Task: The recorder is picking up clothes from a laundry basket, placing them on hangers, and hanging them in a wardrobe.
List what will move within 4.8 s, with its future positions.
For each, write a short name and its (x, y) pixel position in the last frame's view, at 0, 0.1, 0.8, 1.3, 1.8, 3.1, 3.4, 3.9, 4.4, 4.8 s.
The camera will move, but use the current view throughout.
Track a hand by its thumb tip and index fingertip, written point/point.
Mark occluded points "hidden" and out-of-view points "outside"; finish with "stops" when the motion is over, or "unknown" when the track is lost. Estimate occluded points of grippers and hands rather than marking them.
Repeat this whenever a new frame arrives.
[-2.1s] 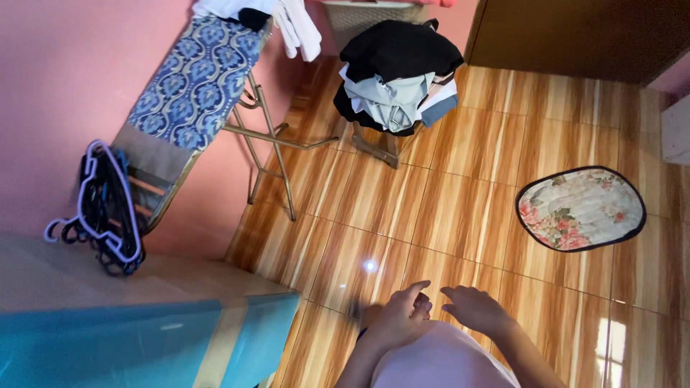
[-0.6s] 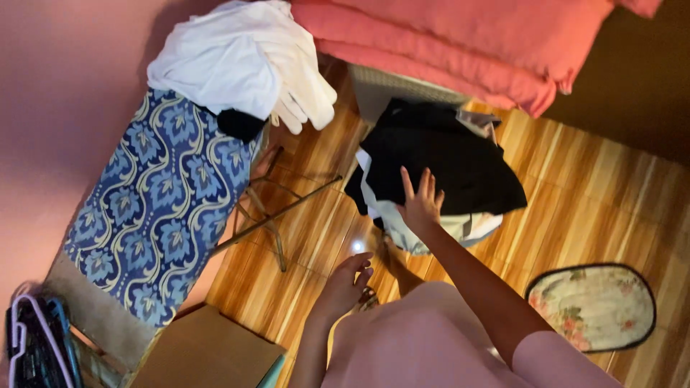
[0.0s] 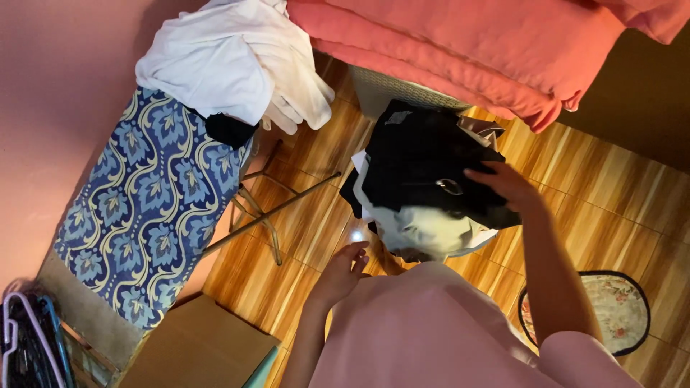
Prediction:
black pants with ring buckle: (431, 162) (437, 168) (374, 208) (290, 277) (184, 326) outside outside outside (91, 355) outside
left hand: (367, 258)/(368, 245) (366, 255)/(366, 242) (317, 205)/(291, 184) (280, 326)/(268, 283) (220, 305)/(218, 292) (149, 320)/(145, 307) (156, 331)/(172, 303) (160, 307)/(165, 288) (145, 260)/(147, 261) (221, 240)/(222, 255)
right hand: (466, 174)/(477, 166) (486, 166)/(482, 167) (330, 241)/(325, 234) (272, 291)/(268, 301) (319, 252)/(285, 219) (286, 178)/(245, 187) (290, 168)/(250, 188) (313, 158)/(300, 154) (305, 149)/(311, 139) (264, 218)/(274, 198)

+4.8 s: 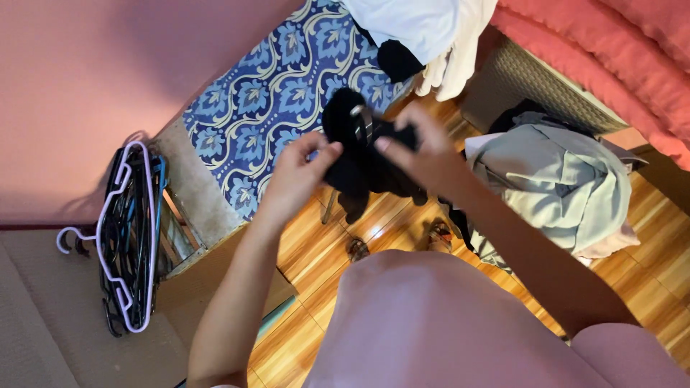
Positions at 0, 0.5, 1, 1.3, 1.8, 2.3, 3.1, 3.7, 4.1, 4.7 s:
black pants with ring buckle: (367, 156) (374, 184) (367, 189) (337, 187) (264, 206) (109, 218) (84, 225) (281, 109) (298, 97) (317, 75)
left hand: (337, 145)/(328, 161) (373, 176)/(364, 121) (361, 160)/(351, 143) (314, 140)/(324, 132) (170, 167)/(196, 127) outside outside (66, 235)/(63, 236) (114, 188)/(105, 193) (219, 123)/(206, 109)
right hand: (386, 143)/(402, 129) (382, 166)/(396, 140) (394, 154)/(415, 125) (384, 172)/(380, 149) (361, 217)/(357, 195) (373, 187)/(371, 176) (399, 166)/(397, 162) outside outside (318, 132)/(305, 114)

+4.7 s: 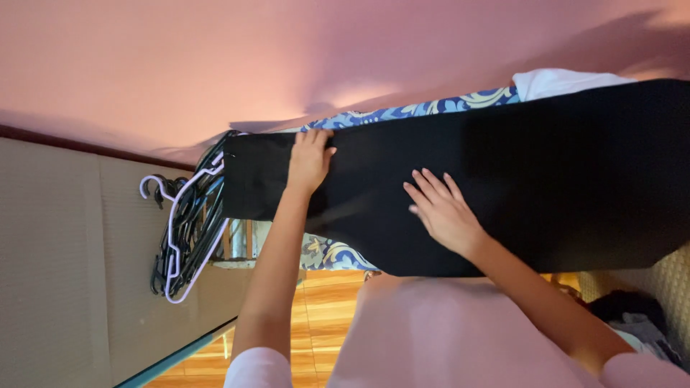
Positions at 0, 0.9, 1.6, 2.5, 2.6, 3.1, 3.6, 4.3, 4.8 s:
black pants with ring buckle: (458, 183) (430, 240) (430, 240) (430, 240) (430, 240) (430, 240) (385, 252) (395, 268) (381, 283)
lavender plastic hanger: (192, 221) (192, 221) (186, 229) (226, 255) (248, 266) (473, 299) outside outside (560, 294)
left hand: (332, 149)/(329, 132) (272, 206)/(259, 187) (182, 234)/(174, 225) (211, 283)/(230, 262) (242, 289)/(262, 266) (462, 338)/(469, 322) (551, 211)/(574, 180) (504, 221)/(521, 211) (470, 236)/(496, 229)
right hand: (417, 210)/(414, 186) (395, 197)/(397, 162) (278, 240)/(272, 206) (319, 236)/(321, 213) (346, 246)/(347, 226) (439, 346)/(444, 310) outside outside (584, 363)/(588, 323)

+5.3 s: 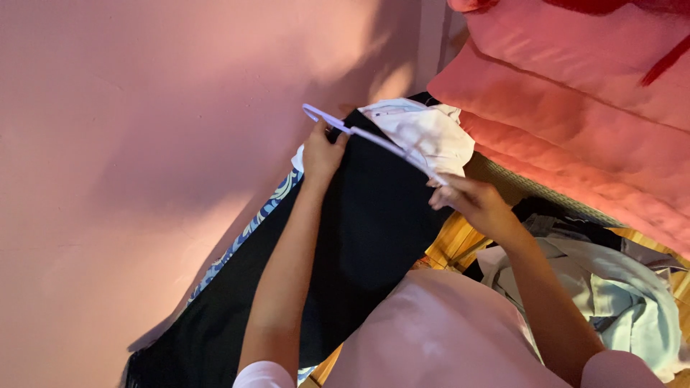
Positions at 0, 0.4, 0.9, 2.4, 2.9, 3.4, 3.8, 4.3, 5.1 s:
black pants with ring buckle: (329, 248) (302, 258) (293, 255) (328, 213) (309, 224) (293, 224) (254, 260) outside outside
lavender plastic hanger: (386, 145) (372, 188) (363, 202) (285, 235) (264, 261) (237, 281) (146, 326) outside outside
left hand: (350, 135)/(335, 126) (392, 220)/(368, 165) (365, 202)/(368, 191) (281, 234)/(272, 220) (258, 266)/(249, 255) (231, 284)/(223, 274) (142, 359)/(136, 334) outside outside
right hand: (441, 193)/(427, 185) (405, 225)/(405, 215) (417, 184)/(431, 165) (361, 160)/(359, 153) (278, 180)/(279, 169) (284, 168)/(288, 157) (250, 205)/(253, 198) (153, 341)/(143, 338) outside

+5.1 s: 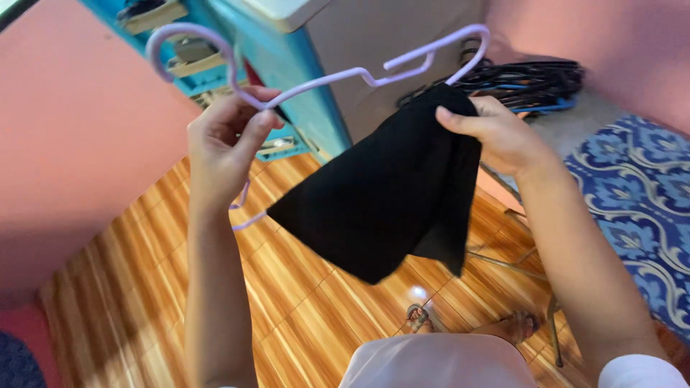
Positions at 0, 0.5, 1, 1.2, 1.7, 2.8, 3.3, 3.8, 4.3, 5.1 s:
black pants with ring buckle: (388, 194) (277, 204) (148, 267) (110, 281) (103, 290) (90, 169) (80, 111) (115, 62) outside outside
lavender plastic hanger: (313, 108) (220, 145) (110, 205) (69, 226) (14, 252) (25, 143) (40, 65) (90, 29) outside outside
left hand: (269, 113)/(272, 94) (194, 155)/(194, 140) (108, 206)/(111, 189) (88, 222)/(85, 203) (90, 241)/(88, 225) (184, 235)/(187, 206) (163, 187)/(172, 181) (158, 135)/(174, 129) (175, 67)/(192, 61) (246, 55)/(255, 51)
right hand: (440, 115)/(426, 117) (360, 119)/(358, 116) (224, 226)/(221, 205) (211, 244)/(214, 228) (158, 289)/(159, 280) (206, 186)/(204, 198) (178, 136)/(173, 141) (206, 104)/(212, 107) (283, 42)/(289, 36) (316, 82)/(323, 81)

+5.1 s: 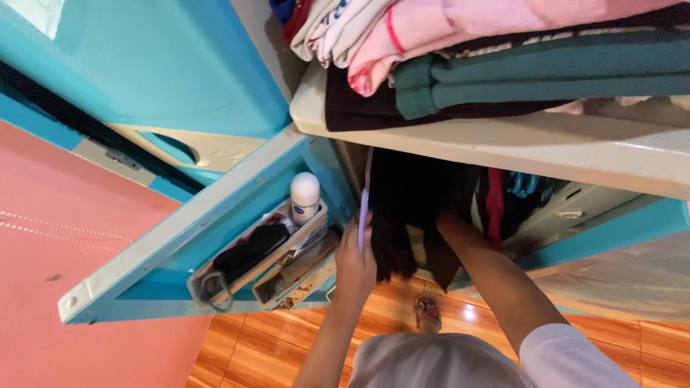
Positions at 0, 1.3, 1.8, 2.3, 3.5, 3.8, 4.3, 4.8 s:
black pants with ring buckle: (390, 216) (407, 197) (402, 176) (418, 175) (439, 168) (439, 168) hidden hidden
lavender plastic hanger: (365, 199) (384, 169) (390, 130) (410, 138) (488, 155) (488, 155) hidden hidden
left hand: (368, 229)/(367, 215) (382, 183)/(385, 162) (381, 144)/(385, 122) (398, 152)/(395, 130) (424, 325)/(427, 315) (424, 348)/(427, 337) (438, 367)/(445, 365) outside
right hand: (395, 199)/(396, 192) (433, 193)/(425, 172) (452, 187)/(443, 171) (462, 186)/(453, 171) (434, 304)/(433, 297) (434, 338)/(432, 334) (453, 370)/(454, 360) outside

